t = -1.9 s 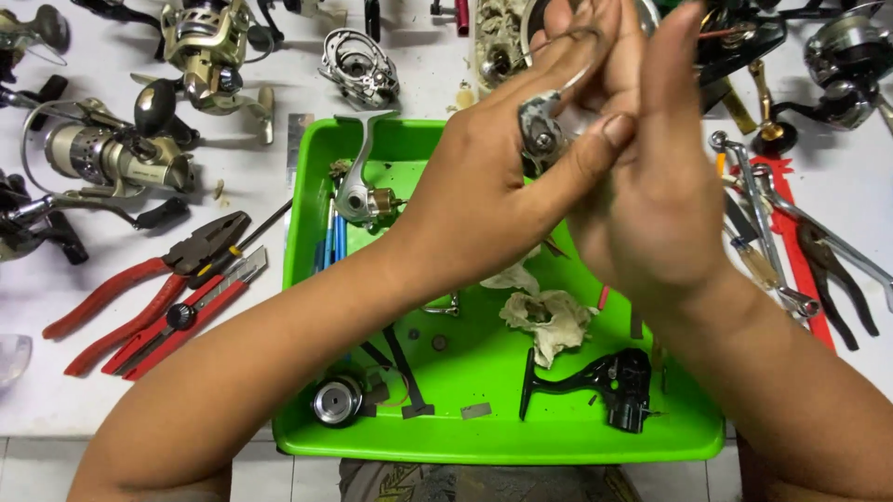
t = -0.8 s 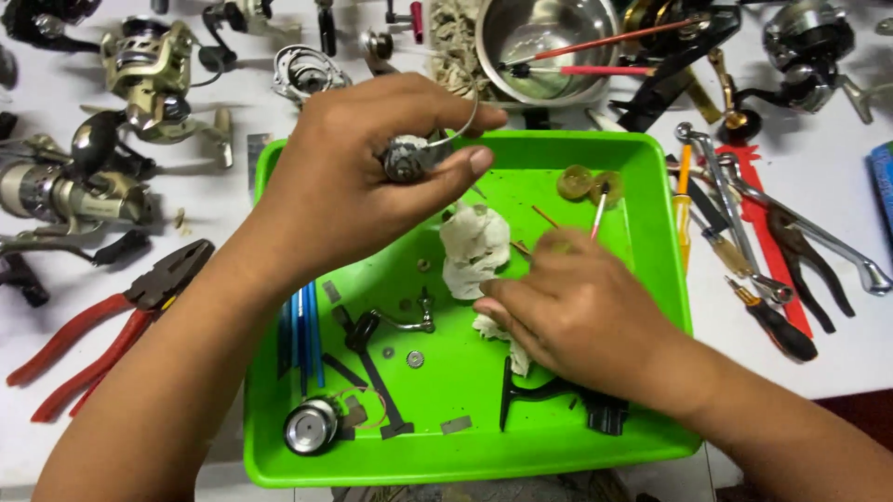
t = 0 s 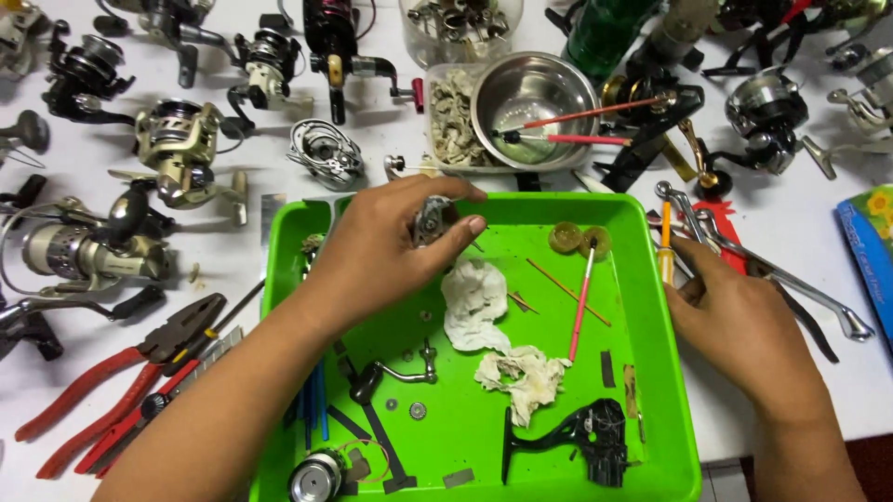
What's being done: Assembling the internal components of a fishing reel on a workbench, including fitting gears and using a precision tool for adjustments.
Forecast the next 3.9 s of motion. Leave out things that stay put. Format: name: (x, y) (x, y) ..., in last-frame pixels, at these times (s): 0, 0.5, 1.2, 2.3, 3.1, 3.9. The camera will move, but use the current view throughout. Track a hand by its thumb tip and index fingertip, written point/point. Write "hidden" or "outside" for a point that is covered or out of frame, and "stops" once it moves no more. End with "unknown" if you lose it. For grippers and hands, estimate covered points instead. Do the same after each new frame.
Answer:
orange and yellow screwdriver: (666, 255) (789, 272) (529, 307) (528, 323) (486, 306) (520, 319)
left hand: (481, 231)/(480, 199) (475, 227)/(471, 197) (471, 233)/(470, 207) (455, 230)/(443, 225) (445, 229)/(432, 237) (453, 235)/(434, 223)
right hand: (655, 290)/(673, 243) (784, 296)/(797, 276) (560, 342)/(558, 283) (553, 345)/(521, 293) (529, 326)/(522, 288) (542, 324)/(545, 300)

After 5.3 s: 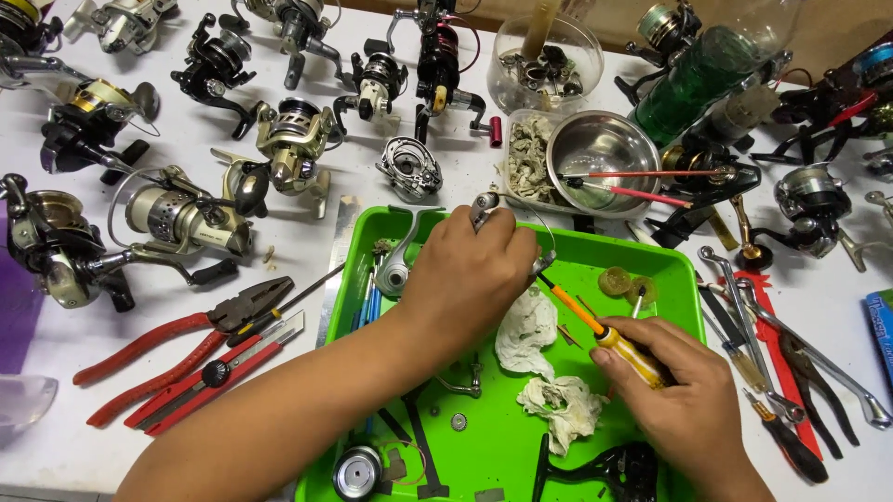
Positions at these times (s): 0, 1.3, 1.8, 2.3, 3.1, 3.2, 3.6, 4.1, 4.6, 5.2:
orange and yellow screwdriver: (606, 335) (617, 339) (617, 339) (617, 336) (616, 336) (615, 336) (616, 338) (618, 337) (621, 331) (635, 331)
left hand: (494, 246)/(502, 259) (518, 282)/(505, 261) (519, 281)/(508, 258) (516, 282)/(506, 260) (515, 284)/(507, 258) (517, 282)/(506, 258) (518, 281)/(508, 258) (515, 284)/(509, 256) (524, 283)/(521, 253) (543, 279)/(541, 248)
right hand: (598, 356)/(601, 326) (610, 355)/(623, 322) (621, 357)/(617, 333) (616, 357)/(626, 326) (613, 356)/(624, 326) (609, 357)/(614, 313) (612, 364)/(611, 316) (615, 357)/(620, 323) (626, 355)/(628, 331) (637, 347)/(636, 314)

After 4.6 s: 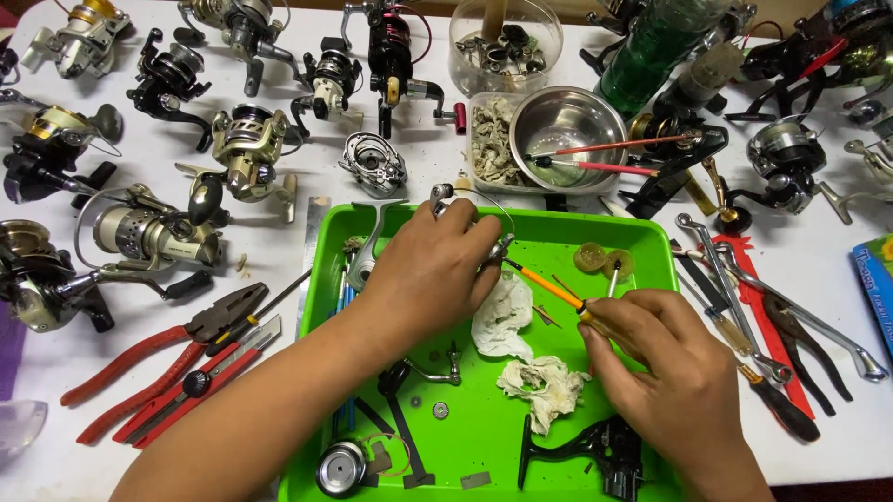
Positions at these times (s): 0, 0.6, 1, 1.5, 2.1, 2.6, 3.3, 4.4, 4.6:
silver reel rotor with bail wire: (477, 233) (485, 234) (490, 237) (499, 244) (498, 245) (492, 230) (511, 276) (518, 284) (517, 283)
orange and yellow screwdriver: (582, 308) (595, 306) (594, 300) (621, 304) (580, 266) (543, 341) (540, 363) stops
left hand: (491, 268)/(485, 239) (507, 262)/(504, 232) (508, 267)/(503, 237) (517, 264)/(497, 259) (519, 269)/(503, 247) (502, 236)/(503, 235) (524, 297)/(526, 280) (526, 304)/(534, 295) (522, 300)/(533, 293)
right hand: (592, 331)/(592, 307) (602, 322)/(598, 290) (614, 319)/(596, 287) (622, 326)/(614, 294) (542, 270)/(539, 266) (554, 351)/(542, 331) (546, 285)/(532, 271) (557, 292)/(545, 280) (553, 289)/(542, 278)

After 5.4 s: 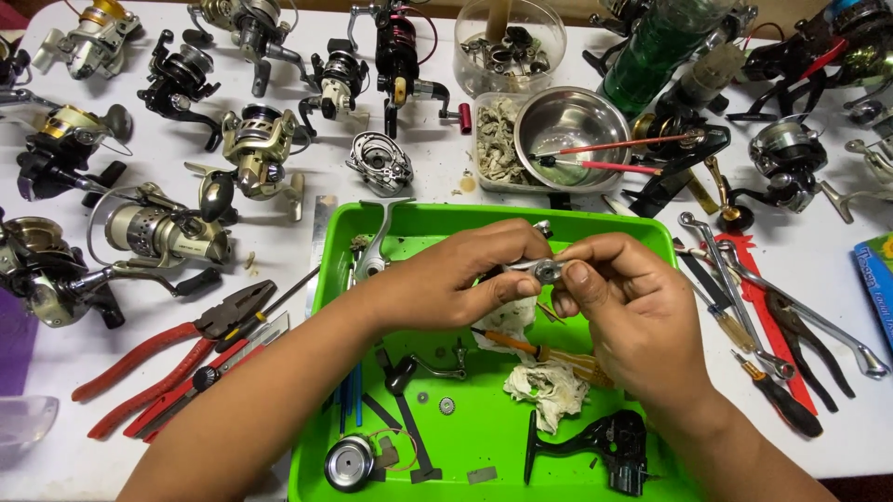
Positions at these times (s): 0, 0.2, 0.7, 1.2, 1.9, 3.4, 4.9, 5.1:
left hand: (535, 284)/(549, 274) (532, 295)/(545, 285) (531, 284)/(548, 273) (526, 282)/(544, 287) (523, 281)/(536, 296) (534, 277)/(554, 256) (539, 305)/(562, 287) (537, 303)/(558, 283)
right hand: (570, 273)/(561, 263) (562, 280)/(553, 272) (572, 269)/(559, 258) (561, 273)/(549, 270) (560, 268)/(545, 269) (564, 283)/(565, 266) (561, 324)/(582, 306) (567, 321)/(582, 301)

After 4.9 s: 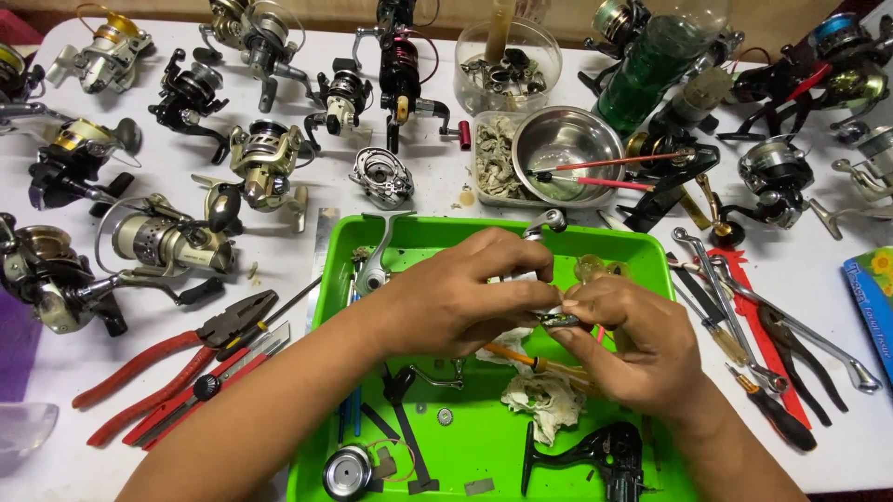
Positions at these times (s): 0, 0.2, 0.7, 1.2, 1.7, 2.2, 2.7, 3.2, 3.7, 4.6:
silver reel rotor with bail wire: (530, 286) (531, 286) (537, 285) (538, 283) (538, 286) (533, 287) (538, 286) (539, 286) (527, 285) (507, 275)
left hand: (535, 317)/(556, 299) (532, 315)/(553, 295) (534, 293)/(551, 280) (533, 288)/(549, 279) (531, 289)/(548, 282) (535, 283)/(545, 287) (537, 286)/(549, 288) (537, 290)/(549, 289) (555, 319)/(542, 279) (542, 285)/(516, 262)
right hand: (556, 336)/(576, 318) (562, 333)/(577, 314) (570, 317)/(580, 302) (573, 317)/(581, 305) (573, 315)/(579, 307) (585, 309)/(582, 302) (593, 290)/(580, 279) (585, 282)/(576, 270) (584, 269)/(571, 260) (570, 276)/(550, 273)

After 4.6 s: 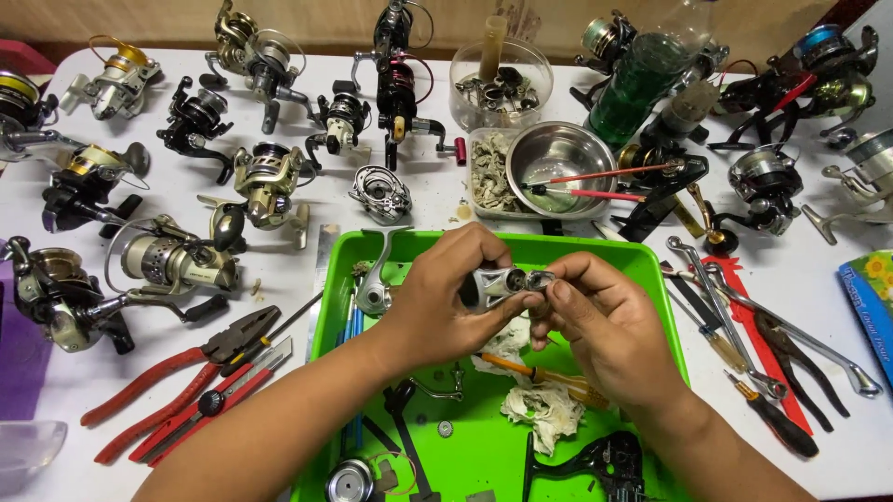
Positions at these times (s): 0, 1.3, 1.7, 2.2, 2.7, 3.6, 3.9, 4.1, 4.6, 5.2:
silver reel rotor with bail wire: (500, 286) (491, 291) (484, 296) (486, 290) (481, 279) (484, 282) (486, 287) (486, 285) (486, 287) (496, 272)
long wooden skewer: hidden hidden hidden hidden hidden (720, 275) (682, 256) (642, 273) (621, 290) (643, 265)
left hand: (534, 295)/(507, 273) (527, 317)/(524, 282) (523, 323)/(518, 294) (513, 307)/(514, 280) (517, 297)/(512, 270) (520, 297)/(514, 273) (524, 304)/(517, 278) (522, 302)/(519, 275) (521, 300)/(517, 277) (532, 288)/(526, 260)
right hand: (561, 285)/(542, 282) (545, 311)/(537, 309) (543, 320)/(531, 314) (606, 364)/(589, 330) (554, 338)/(550, 330) (634, 287)/(628, 276) (565, 281)/(576, 267) (542, 285)/(548, 271) (529, 286)/(532, 275) (555, 266)/(537, 254)

